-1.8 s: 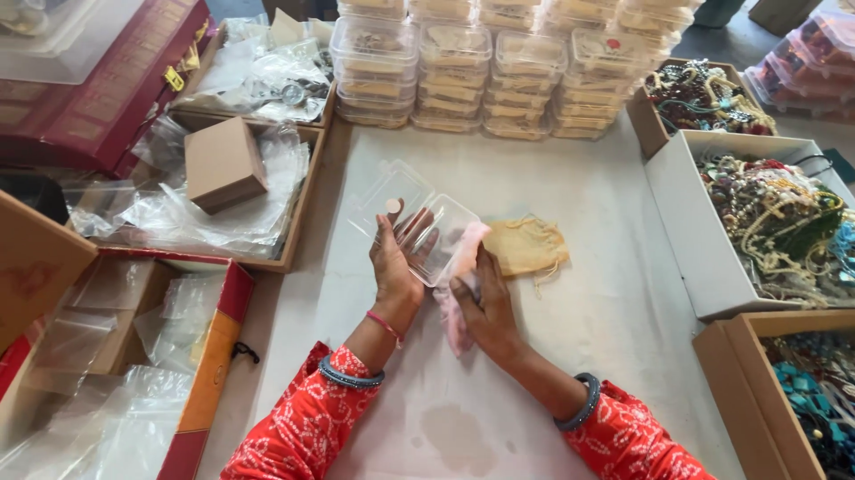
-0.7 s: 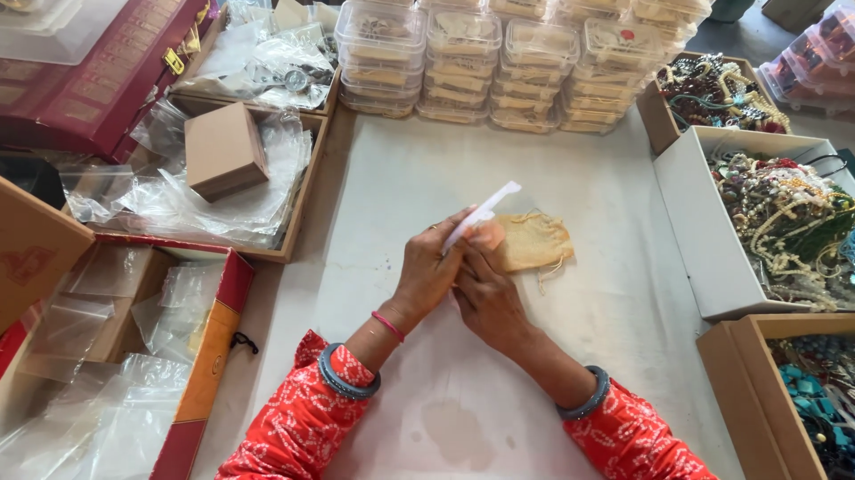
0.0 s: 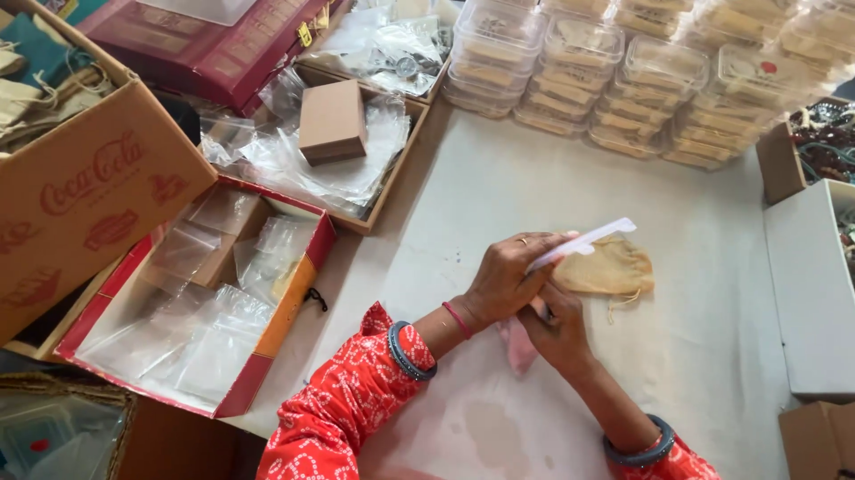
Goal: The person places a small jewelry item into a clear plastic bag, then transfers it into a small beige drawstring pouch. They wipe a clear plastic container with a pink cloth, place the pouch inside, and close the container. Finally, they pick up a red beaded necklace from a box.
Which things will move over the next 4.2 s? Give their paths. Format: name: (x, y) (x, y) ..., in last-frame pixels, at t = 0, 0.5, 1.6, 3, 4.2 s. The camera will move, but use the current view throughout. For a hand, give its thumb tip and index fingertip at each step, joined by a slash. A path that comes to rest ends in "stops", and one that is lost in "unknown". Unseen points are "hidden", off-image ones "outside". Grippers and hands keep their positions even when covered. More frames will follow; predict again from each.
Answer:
clear plastic hinged container with red sticker: (568, 259) (506, 219) stops
pink cloth: (521, 339) (756, 374) (760, 357) stops
beige drawstring pouch: (605, 271) (605, 271) (642, 269) (574, 290) (587, 292)
left hand: (554, 256)/(566, 232) (494, 191)/(481, 177) (587, 302)/(597, 249) (575, 279)/(565, 246) (579, 286)/(580, 261)
right hand: (521, 305)/(518, 285) (727, 310)/(730, 300) (670, 264)/(683, 248) (608, 294)/(597, 280) (603, 281)/(622, 278)

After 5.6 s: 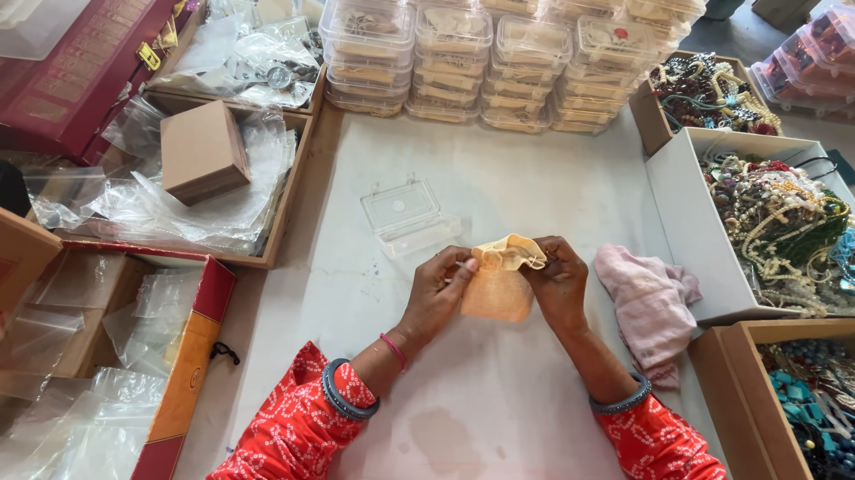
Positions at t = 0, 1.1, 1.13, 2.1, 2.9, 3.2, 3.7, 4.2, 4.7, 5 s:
clear plastic hinged container with red sticker: (412, 227) (412, 227) (412, 227) (427, 225) (470, 225) (467, 223) (469, 216) (469, 216) (471, 207) (472, 204)
beige drawstring pouch: (501, 277) (488, 279) (488, 277) (534, 239) (472, 240) (468, 240) (472, 238) (472, 237) (474, 228) (472, 227)
left hand: (478, 267)/(473, 267) (465, 279)/(486, 262) (469, 279)/(487, 258) (415, 250)/(389, 217) (445, 276)/(444, 215) (449, 275)/(454, 231) (462, 260)/(461, 230) (465, 267)/(463, 250) (460, 249)/(460, 242) (457, 239)/(457, 232)
right hand: (515, 260)/(528, 252) (505, 276)/(513, 243) (506, 275)/(516, 240) (549, 246)/(562, 219) (484, 240)/(490, 215) (479, 239)/(489, 216) (477, 241)/(488, 222) (483, 244)/(479, 227) (485, 248)/(482, 227) (487, 238)/(485, 220)

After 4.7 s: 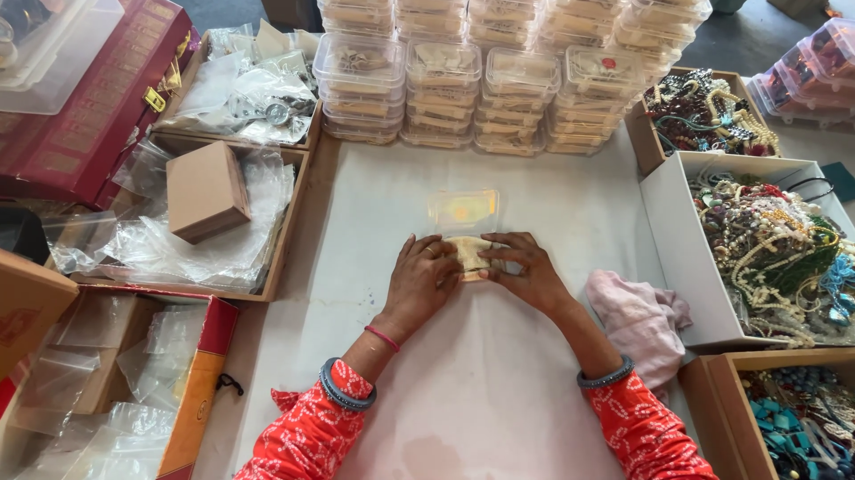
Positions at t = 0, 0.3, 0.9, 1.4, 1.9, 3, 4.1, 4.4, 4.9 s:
clear plastic hinged container with red sticker: (466, 236) (468, 232) (469, 238) (471, 240) (469, 248) (471, 270) stops
left hand: (457, 277)/(457, 270) (454, 266)/(454, 259) (473, 300)/(466, 259) (474, 306)/(467, 267) (478, 313)/(474, 271) (451, 300)/(447, 266) stops
right hand: (482, 276)/(479, 254) (484, 264)/(482, 246) (484, 273)/(480, 255) (498, 276)/(486, 264) (498, 262)/(497, 256) (488, 269)/(489, 255) (487, 271)/(487, 257) (496, 267)/(494, 250) (491, 286)/(493, 241)

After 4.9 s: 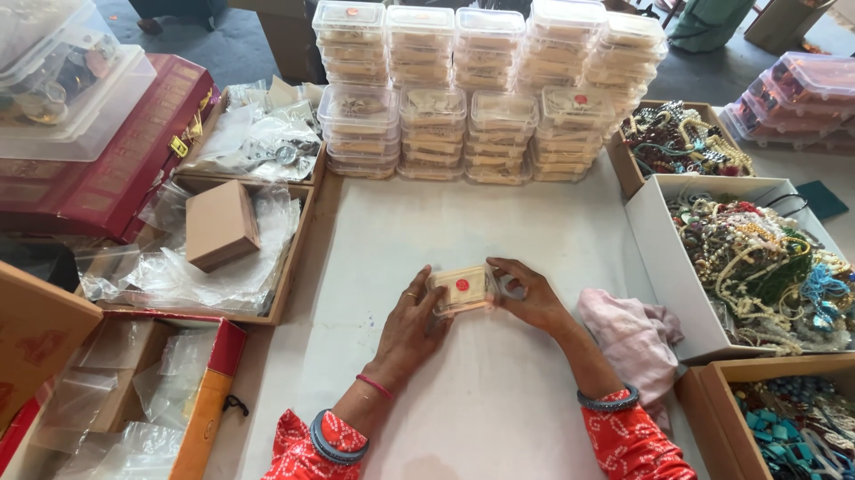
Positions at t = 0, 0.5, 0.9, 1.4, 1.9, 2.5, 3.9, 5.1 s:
clear plastic hinged container with red sticker: (464, 289) (456, 285) (460, 279) (448, 282) (511, 142) (514, 102) (506, 100) (502, 92)
beige drawstring pouch: (464, 291) (456, 287) (460, 281) (448, 283) (511, 144) (513, 104) (506, 101) (502, 93)
left hand: (449, 318)/(443, 287) (440, 312)/(429, 274) (430, 294)/(412, 269) (424, 289)/(413, 270) (434, 298)/(433, 282) (436, 304)/(438, 289) (439, 308)/(441, 301) (442, 312)/(442, 300)
right hand: (485, 303)/(486, 262) (484, 291)/(490, 263) (490, 285)/(496, 262) (484, 288)/(483, 273) (551, 155)/(551, 149) (542, 98)/(546, 99) (497, 131)/(492, 107) (747, 467)/(738, 439)

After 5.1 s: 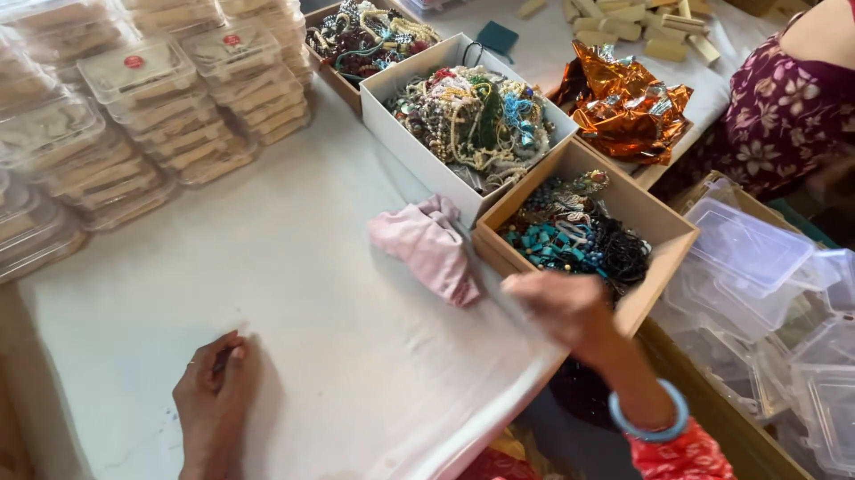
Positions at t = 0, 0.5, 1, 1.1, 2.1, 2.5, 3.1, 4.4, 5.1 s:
red beaded necklace: (442, 76) (442, 76) (442, 76) (442, 76) (442, 76) (442, 76) (442, 76) (461, 90) (532, 67)
right hand: (528, 300)/(512, 285) (544, 163)/(540, 153) (460, 123)/(465, 84) (469, 139)/(466, 105) (455, 91)/(466, 85) (478, 66)/(482, 65) outside (495, 83)/(491, 77) outside

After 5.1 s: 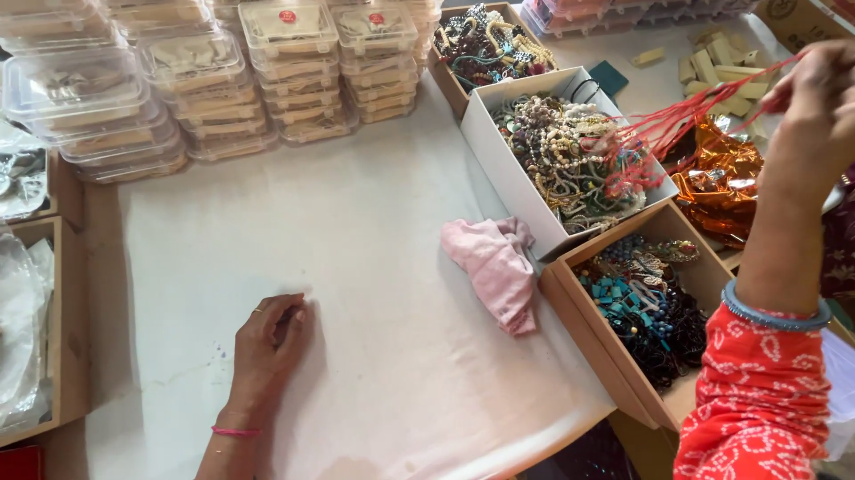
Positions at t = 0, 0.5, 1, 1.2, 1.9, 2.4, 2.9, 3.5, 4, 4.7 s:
red beaded necklace: (668, 127) (514, 197) (328, 321) (328, 321) (339, 296) (332, 305) (355, 272) (358, 299) (354, 274) (363, 281)
left hand: (301, 314)/(300, 298) (301, 312)/(300, 296) (237, 296)/(251, 277) (235, 297)/(241, 283) (264, 324)/(271, 305) (321, 342)/(301, 307) (274, 311)/(264, 306) (367, 346)/(322, 278) (307, 318)/(335, 306) (324, 326)/(297, 306)
right hand: (814, 66)/(798, 75) (580, 101)/(573, 106) (389, 216)/(383, 204) (394, 261)/(391, 252) (460, 223)/(451, 208) (343, 309)/(331, 299) (377, 257)/(375, 247) (379, 284)/(373, 268) (417, 212)/(412, 205) (419, 244)/(408, 220)

